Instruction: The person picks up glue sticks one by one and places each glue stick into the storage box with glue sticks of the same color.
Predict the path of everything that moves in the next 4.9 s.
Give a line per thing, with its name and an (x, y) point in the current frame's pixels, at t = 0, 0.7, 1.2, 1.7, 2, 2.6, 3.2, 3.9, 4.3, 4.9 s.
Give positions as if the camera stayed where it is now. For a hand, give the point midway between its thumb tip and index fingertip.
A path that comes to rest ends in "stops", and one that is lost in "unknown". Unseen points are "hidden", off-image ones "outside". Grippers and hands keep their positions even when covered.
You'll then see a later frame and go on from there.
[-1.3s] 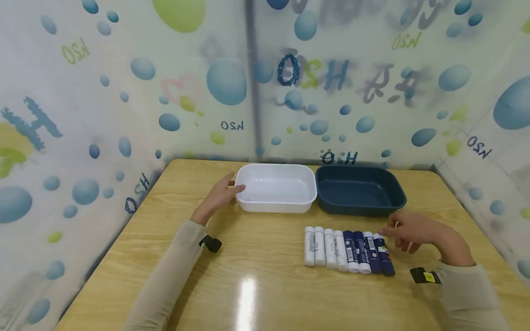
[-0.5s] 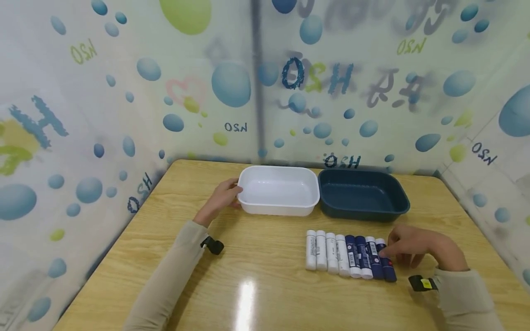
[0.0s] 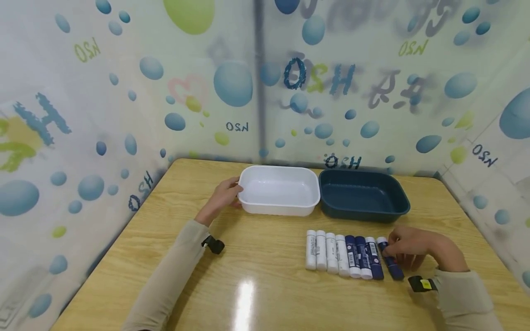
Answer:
dark blue glue stick: (390, 258) (393, 253) (395, 245) (390, 227) (390, 215) (396, 193) (398, 179) (391, 180) (385, 187) (382, 191)
right hand: (384, 254) (384, 248) (385, 239) (381, 223) (383, 210) (391, 187) (394, 174) (385, 175) (378, 180) (375, 187)

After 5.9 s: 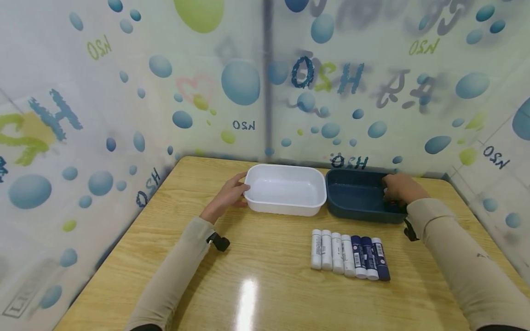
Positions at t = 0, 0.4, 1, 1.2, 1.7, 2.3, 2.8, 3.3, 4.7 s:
dark blue glue stick: (381, 259) (381, 259) (381, 259) (381, 259) (381, 259) (381, 259) (380, 259) (382, 259) (388, 242)
right hand: (382, 192) (383, 188) (394, 188) (393, 202) (374, 231) (373, 245) (369, 248) (371, 248) (377, 233)

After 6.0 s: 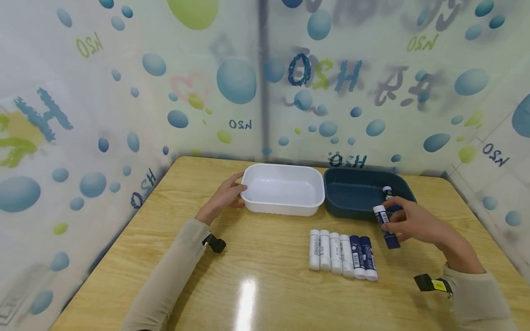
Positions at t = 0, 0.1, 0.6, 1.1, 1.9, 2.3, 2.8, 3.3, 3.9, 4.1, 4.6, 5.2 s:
dark blue glue stick: (386, 227) (387, 224) (390, 198) (391, 182) (382, 183) (379, 190) (376, 193) stops
right hand: (377, 218) (378, 214) (383, 189) (385, 174) (374, 178) (372, 184) (371, 188) (371, 190) (373, 180) (370, 180) (366, 200) (361, 235)

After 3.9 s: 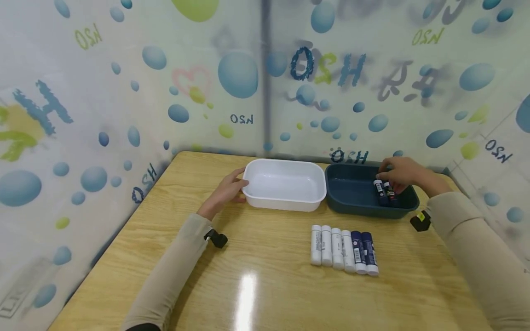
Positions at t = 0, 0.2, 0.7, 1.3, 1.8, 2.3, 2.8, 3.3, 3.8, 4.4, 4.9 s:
dark blue glue stick: (369, 254) (369, 254) (369, 254) (369, 254) (370, 254) (372, 252) (378, 244) (380, 238) (379, 220) (380, 190) (375, 180)
right hand: (375, 175) (372, 176) (368, 196) (362, 230) (359, 242) (362, 243) (365, 239) (366, 231) (364, 214) (365, 184) (363, 172)

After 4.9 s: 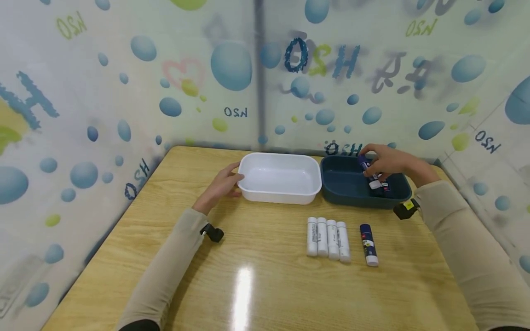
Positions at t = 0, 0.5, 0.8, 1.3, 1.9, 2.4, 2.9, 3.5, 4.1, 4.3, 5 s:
dark blue glue stick: (369, 172) (367, 170) (366, 173) (366, 176) (365, 181) (368, 185) stops
right hand: (357, 164) (358, 161) (359, 163) (360, 168) (360, 178) (361, 184) (362, 180) (362, 180) (358, 222) (358, 227) (357, 236)

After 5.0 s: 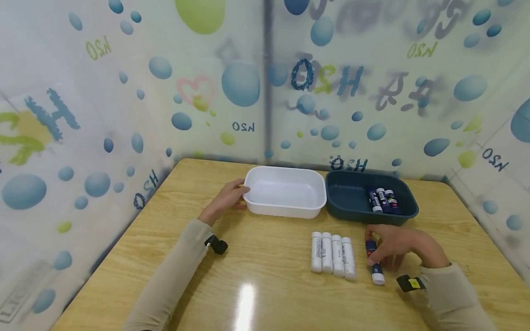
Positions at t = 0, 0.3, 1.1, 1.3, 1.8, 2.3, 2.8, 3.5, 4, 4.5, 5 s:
dark blue glue stick: (375, 262) (376, 257) (376, 251) (376, 251) (378, 246) (380, 244) (380, 241) (380, 235) (378, 229) (378, 214) (381, 193)
right hand: (363, 253) (362, 249) (363, 245) (363, 244) (365, 241) (367, 239) (366, 236) (366, 228) (363, 221) (365, 205) (370, 183)

